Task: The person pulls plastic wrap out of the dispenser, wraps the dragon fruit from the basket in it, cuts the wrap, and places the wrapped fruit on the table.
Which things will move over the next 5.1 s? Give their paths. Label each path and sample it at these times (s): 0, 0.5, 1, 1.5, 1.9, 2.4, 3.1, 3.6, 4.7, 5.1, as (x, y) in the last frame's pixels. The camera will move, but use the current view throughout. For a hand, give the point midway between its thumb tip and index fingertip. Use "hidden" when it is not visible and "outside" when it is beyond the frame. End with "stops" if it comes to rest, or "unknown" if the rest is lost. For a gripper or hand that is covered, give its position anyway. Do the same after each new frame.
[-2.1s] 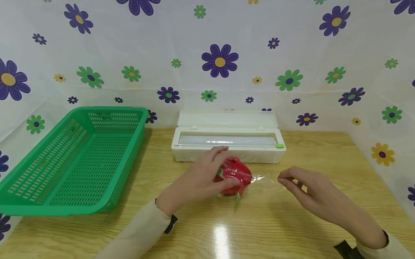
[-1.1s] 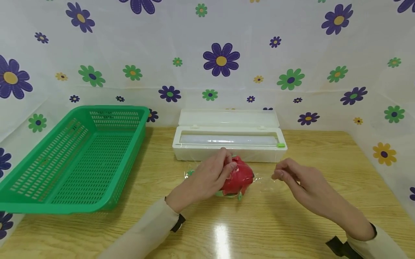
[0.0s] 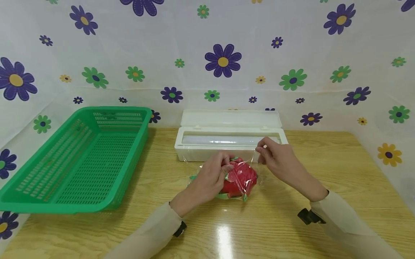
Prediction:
clear plastic wrap sheet: (240, 168) (238, 170) (237, 171) (237, 170) (240, 172) (241, 172) (232, 172) (232, 174) (233, 172) (236, 174)
left hand: (223, 164) (223, 165) (226, 161) (228, 156) (230, 177) (230, 178) (198, 158) (199, 169) (197, 155) (221, 149)
right hand: (248, 150) (240, 155) (240, 159) (242, 157) (242, 160) (242, 158) (247, 161) (247, 171) (267, 151) (269, 143)

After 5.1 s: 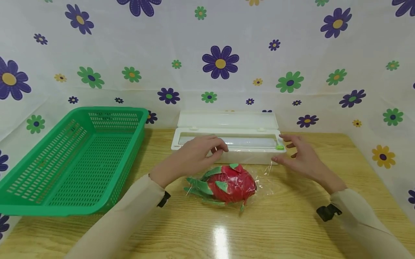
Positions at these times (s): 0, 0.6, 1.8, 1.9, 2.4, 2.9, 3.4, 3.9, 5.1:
small green slide cutter: (280, 147) (280, 147) (280, 148) (280, 147) (278, 148) (275, 148) (273, 148) (266, 148) (263, 150)
left hand: (217, 151) (257, 145) (269, 147) (269, 147) (266, 147) (263, 148) (263, 149) (255, 148) (252, 148)

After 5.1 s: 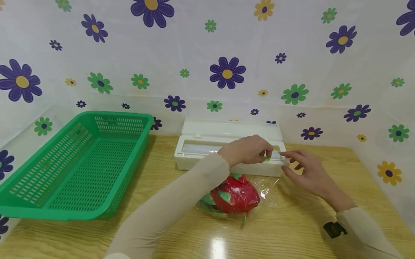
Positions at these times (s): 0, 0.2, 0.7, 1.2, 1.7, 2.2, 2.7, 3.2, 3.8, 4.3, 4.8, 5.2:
small green slide cutter: (267, 159) (267, 160) (266, 159) (264, 159) (263, 159) (262, 158) (260, 158) (253, 157) (252, 157) (252, 157) (250, 157) (246, 157)
left hand: (256, 157) (256, 157) (255, 157) (253, 158) (252, 158) (251, 158) (249, 158) (244, 158) (244, 157) (244, 158) (243, 157) (239, 157)
right hand: (272, 160) (267, 160) (266, 162) (263, 157) (266, 162) stops

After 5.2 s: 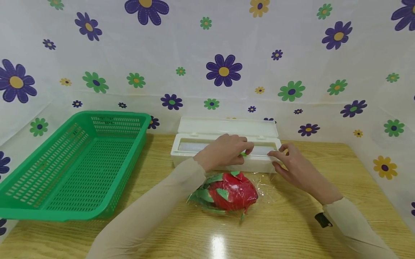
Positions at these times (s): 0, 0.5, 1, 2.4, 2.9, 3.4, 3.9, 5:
small green slide cutter: (244, 155) (240, 154) (239, 155) (236, 156) (235, 155) (235, 155) (234, 155) (231, 155)
left hand: (237, 155) (233, 154) (233, 155) (230, 155) (229, 155) (228, 155) stops

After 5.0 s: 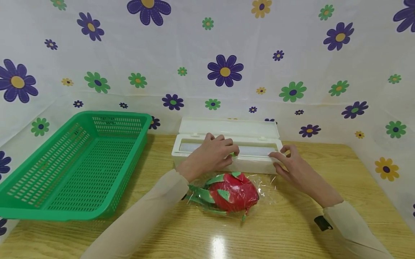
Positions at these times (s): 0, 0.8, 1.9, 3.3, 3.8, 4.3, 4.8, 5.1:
small green slide cutter: (232, 155) (232, 154) (229, 154) (228, 154) (226, 154) (222, 153) stops
left hand: (227, 155) (227, 156) (224, 156) (224, 156) (222, 155) (218, 155) stops

